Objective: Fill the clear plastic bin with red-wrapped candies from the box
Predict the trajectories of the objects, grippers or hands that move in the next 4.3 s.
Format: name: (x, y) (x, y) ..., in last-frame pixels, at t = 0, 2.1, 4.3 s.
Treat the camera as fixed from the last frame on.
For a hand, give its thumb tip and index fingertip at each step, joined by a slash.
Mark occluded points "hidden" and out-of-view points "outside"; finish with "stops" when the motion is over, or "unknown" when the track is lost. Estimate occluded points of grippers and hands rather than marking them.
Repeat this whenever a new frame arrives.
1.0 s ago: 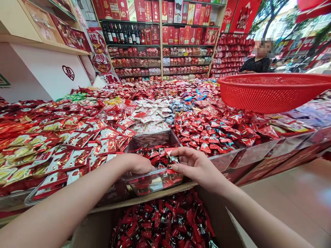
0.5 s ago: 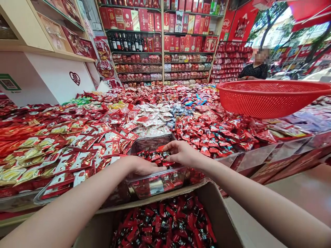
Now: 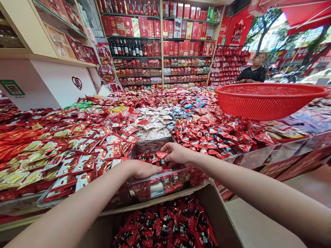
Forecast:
right hand: (165, 160)/(161, 153) (149, 153)/(151, 151) (174, 205)/(170, 210)

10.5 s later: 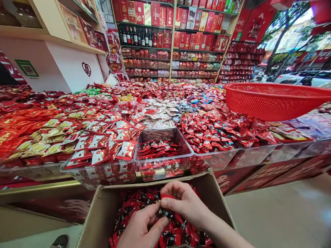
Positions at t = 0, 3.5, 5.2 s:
left hand: (170, 219)/(172, 210) (126, 206)/(130, 200) (125, 192)/(125, 184)
right hand: (162, 203)/(165, 195) (175, 222)/(170, 220) (167, 148)/(166, 142)

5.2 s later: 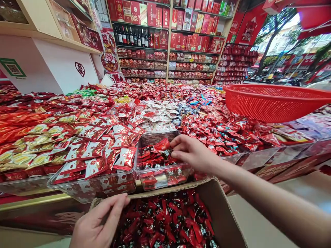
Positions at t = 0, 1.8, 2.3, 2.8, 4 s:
left hand: (125, 208)/(125, 197) (122, 209)/(123, 198) (122, 208)/(123, 198) (126, 217)/(129, 203) (152, 207)/(163, 197)
right hand: (172, 156)/(170, 149) (170, 165)/(170, 167) unknown

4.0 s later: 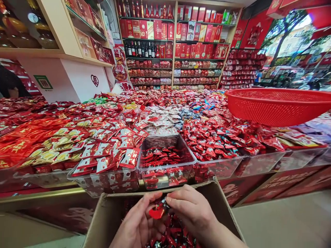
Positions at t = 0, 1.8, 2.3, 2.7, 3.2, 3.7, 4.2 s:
red and black wrapped candy: (160, 207) (162, 162) hidden hidden hidden hidden hidden
right hand: (177, 211)/(165, 206) (163, 164)/(163, 158) (152, 163)/(153, 160) (157, 166)/(156, 162) (175, 175)/(175, 173) (167, 178)/(166, 176) (169, 182)/(165, 181)

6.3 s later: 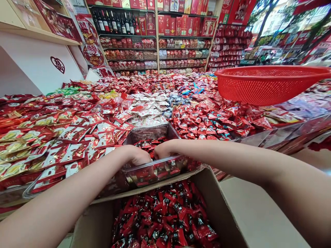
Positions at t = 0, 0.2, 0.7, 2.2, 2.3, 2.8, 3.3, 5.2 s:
red and black wrapped candy: hidden hidden hidden hidden (157, 209) (173, 195) (177, 189) hidden
right hand: (165, 168)/(163, 165) (163, 176)/(155, 169) (159, 176)/(154, 170) (169, 231)/(167, 230) (168, 229)/(166, 225) (177, 193)/(175, 183) (177, 202)/(178, 185) (155, 152)/(153, 152)

